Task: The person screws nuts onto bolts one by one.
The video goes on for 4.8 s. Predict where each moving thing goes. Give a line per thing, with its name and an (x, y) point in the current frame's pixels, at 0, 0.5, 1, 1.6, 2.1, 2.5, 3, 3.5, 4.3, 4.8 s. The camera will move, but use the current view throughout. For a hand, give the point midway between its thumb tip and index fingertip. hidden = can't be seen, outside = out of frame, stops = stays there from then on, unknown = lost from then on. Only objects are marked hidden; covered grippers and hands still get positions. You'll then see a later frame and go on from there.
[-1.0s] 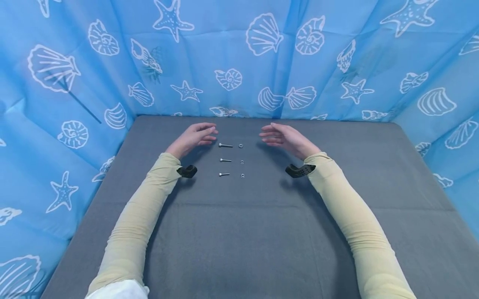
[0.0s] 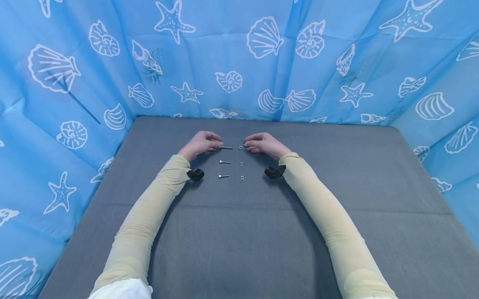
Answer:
long silver bolt: (225, 148) (226, 147) (226, 147) (225, 148) (226, 145) (242, 143) (258, 149) (265, 152) stops
silver hex nut: (240, 148) (240, 148) (240, 148) (240, 149) (247, 144) (261, 141) (271, 149) (273, 153) stops
left hand: (227, 142) (226, 146) (226, 148) (226, 148) (228, 145) (241, 144) (257, 151) (263, 153) stops
right hand: (250, 142) (246, 148) (245, 149) (245, 149) (251, 143) (266, 142) (276, 150) (278, 153) stops

